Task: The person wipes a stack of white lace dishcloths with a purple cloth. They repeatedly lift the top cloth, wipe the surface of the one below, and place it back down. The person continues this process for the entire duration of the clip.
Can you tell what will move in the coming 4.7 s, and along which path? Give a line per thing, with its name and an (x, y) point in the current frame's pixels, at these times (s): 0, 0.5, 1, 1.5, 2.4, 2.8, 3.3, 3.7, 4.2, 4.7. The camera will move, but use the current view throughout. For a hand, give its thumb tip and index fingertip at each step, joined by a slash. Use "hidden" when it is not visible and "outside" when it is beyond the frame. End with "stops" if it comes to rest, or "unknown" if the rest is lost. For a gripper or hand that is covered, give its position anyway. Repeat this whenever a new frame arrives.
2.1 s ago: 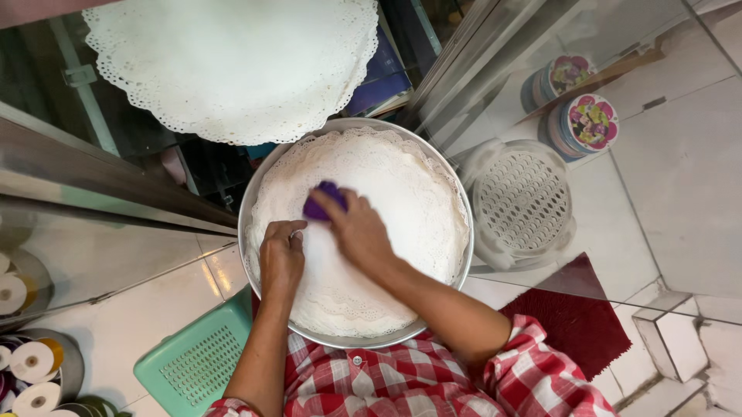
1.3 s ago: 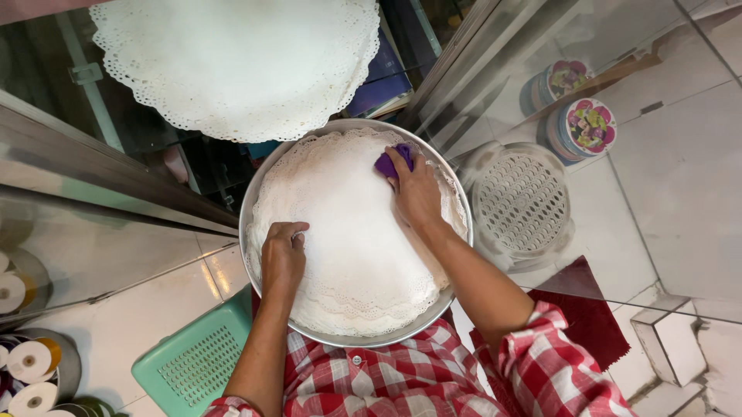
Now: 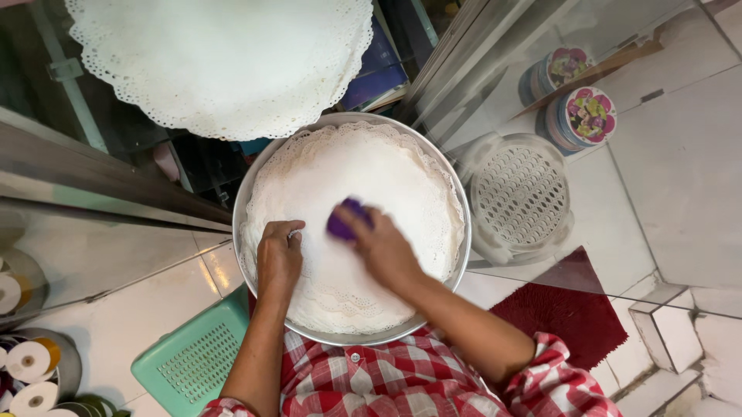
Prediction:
purple cloth: (348, 220) (385, 228) (376, 224) (385, 247) (346, 239) (388, 170) (320, 231) (361, 165) (309, 200) (371, 153)
left hand: (295, 234)/(303, 225) (297, 236)/(304, 226) (296, 235)/(303, 226) (297, 235)/(304, 226) (297, 236)/(304, 224) (296, 237)/(297, 217) (296, 238)/(286, 209) (297, 235)/(288, 208) (296, 237)/(298, 227) (296, 238)/(302, 227)
right hand: (352, 246)/(337, 210) (396, 253)/(375, 224) (378, 250)/(364, 211) (400, 268)/(373, 243) (359, 259)/(331, 237) (391, 189)/(385, 160) (331, 246)/(308, 228) (362, 186)/(352, 160) (318, 214)/(297, 193) (369, 174)/(363, 145)

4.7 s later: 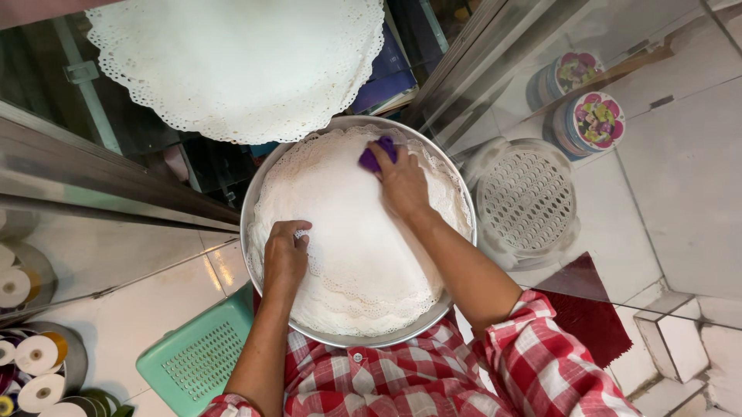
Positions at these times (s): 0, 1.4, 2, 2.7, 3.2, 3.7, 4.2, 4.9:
purple cloth: (378, 155) (406, 188) (438, 160) (393, 91) (424, 119) (384, 163) (394, 190) (391, 194)
white lace doily: (363, 229) (369, 230) (374, 168) (263, 43) (251, 36) (244, 27) (259, 53) (259, 53)
left hand: (302, 238)/(309, 228) (311, 242)/(318, 220) (296, 186)/(309, 151) (159, 75)/(121, 44) (149, 77)/(105, 43) (158, 85)/(107, 46) (198, 132)/(133, 88) (289, 228)/(279, 198)
right hand: (375, 176)/(370, 147) (403, 206)/(401, 173) (430, 182)/(437, 134) (386, 120)/(387, 66) (418, 140)/(426, 90) (383, 184)/(380, 143) (393, 207)/(387, 173) (391, 209)/(385, 178)

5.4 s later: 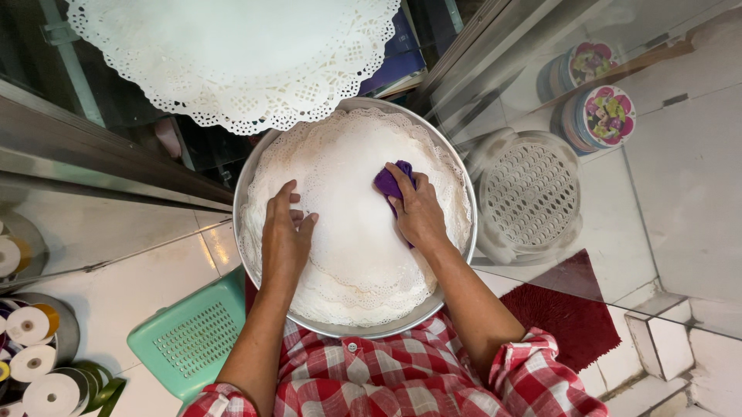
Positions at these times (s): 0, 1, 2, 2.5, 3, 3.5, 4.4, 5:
purple cloth: (394, 182) (317, 220) (302, 189) (386, 143) (316, 218) (423, 181) (401, 207) (373, 205)
white lace doily: (359, 206) (367, 230) (368, 217) (362, 218) (356, 210) (355, 207) (359, 205) (356, 211)
left hand: (310, 216)/(292, 184) (296, 225)/(300, 213) (302, 227)/(303, 219) (301, 224)/(308, 214) (291, 223)/(293, 206) (293, 221)/(295, 207) (294, 222)/(294, 207) (283, 215)/(281, 199)
right hand: (393, 197)/(389, 164) (321, 242)/(305, 210) (309, 206)/(292, 178) (386, 160)/(382, 132) (319, 240)/(306, 209) (421, 200)/(420, 169) (400, 231)/(395, 196) (369, 220)/(365, 187)

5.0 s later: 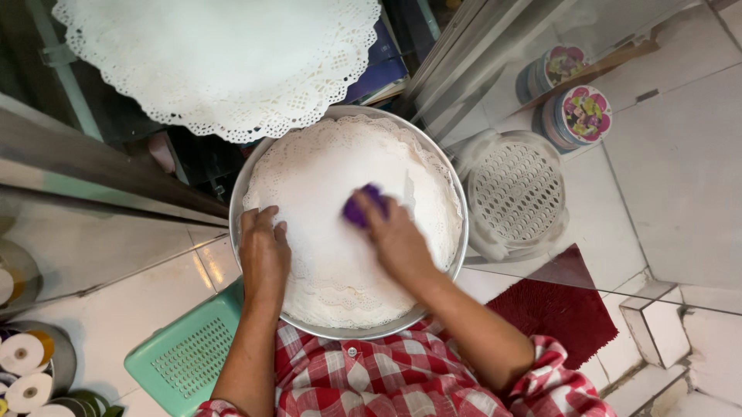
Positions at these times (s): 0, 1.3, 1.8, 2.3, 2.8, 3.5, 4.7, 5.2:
purple cloth: (364, 206) (373, 198) (383, 205) (398, 162) (412, 190) (434, 75) (393, 187) (394, 187)
white lace doily: (348, 211) (350, 211) (348, 210) (350, 209) (375, 219) (297, 35) (245, 56) (245, 56)
left hand: (277, 223)/(274, 207) (283, 233)/(275, 211) (285, 233)/(277, 212) (285, 231)/(276, 209) (335, 237)/(359, 216) (197, 61)/outside (260, 222)/(243, 183) (258, 229)/(242, 197)
right hand: (361, 221)/(355, 190) (379, 221)/(364, 185) (385, 227)/(376, 199) (397, 179)/(397, 150) (411, 202)/(412, 166) (423, 101)/(440, 34) (392, 203)/(389, 170) (393, 201)/(392, 169)

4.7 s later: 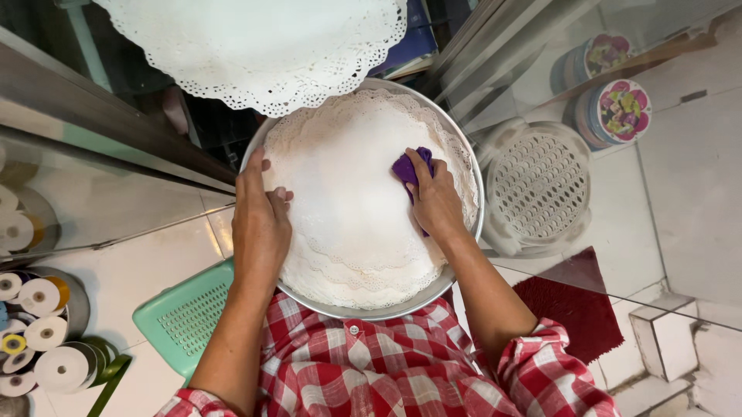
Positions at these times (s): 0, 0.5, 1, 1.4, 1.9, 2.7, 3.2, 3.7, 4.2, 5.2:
purple cloth: (412, 169) (412, 169) (414, 167) (421, 157) (331, 201) (379, 134) (339, 137) (393, 126) (344, 176) (367, 217)
left hand: (273, 191)/(258, 150) (270, 198)/(257, 164) (292, 199)/(271, 164) (304, 198)/(304, 177) (300, 208)/(310, 195) (307, 209)/(317, 199) (310, 216)/(316, 211) (302, 205)/(314, 193) (303, 209)/(307, 191) (308, 207)/(302, 182)
right hand: (409, 185)/(410, 151) (410, 184)/(413, 150) (411, 183)/(414, 149) (417, 174)/(422, 136) (330, 223)/(317, 191) (369, 155)/(372, 116) (340, 159)/(330, 133) (387, 143)/(383, 116) (345, 198)/(334, 168) (372, 242)/(353, 210)

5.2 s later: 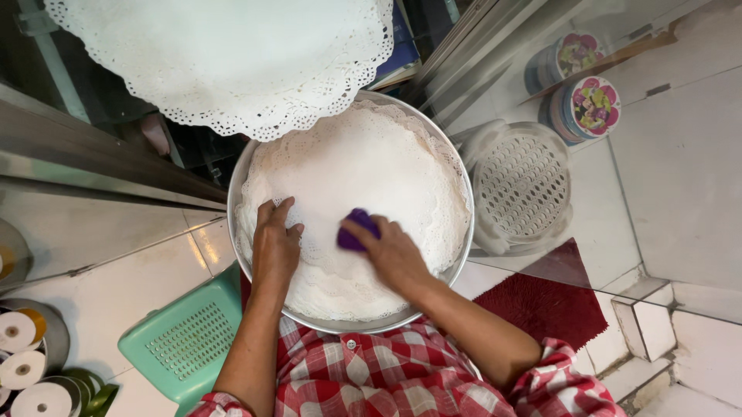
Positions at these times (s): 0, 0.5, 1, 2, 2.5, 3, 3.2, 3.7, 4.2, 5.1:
purple cloth: (357, 231) (410, 165) (324, 189) (298, 165) (372, 131) (376, 180) (335, 227) (395, 150) (422, 169) (454, 50)
white lace doily: (352, 206) (354, 203) (352, 207) (349, 208) (348, 206) (348, 207) (348, 208) (350, 207) (389, 205) outside
left hand: (296, 224)/(289, 199) (295, 225)/(290, 199) (297, 229)/(293, 203) (297, 227)/(293, 201) (298, 227)/(292, 201) (297, 227)/(293, 202) (299, 228)/(294, 202) (300, 229)/(298, 201) (325, 236)/(363, 195) (129, 4)/outside
right hand: (364, 255)/(343, 224) (408, 183)/(408, 154) (328, 210)/(312, 180) (305, 185)/(286, 158) (370, 153)/(366, 125) (373, 203)/(367, 170) (345, 245)/(322, 222) (393, 168)/(389, 140) (417, 180)/(420, 145) (441, 76)/(461, 8)

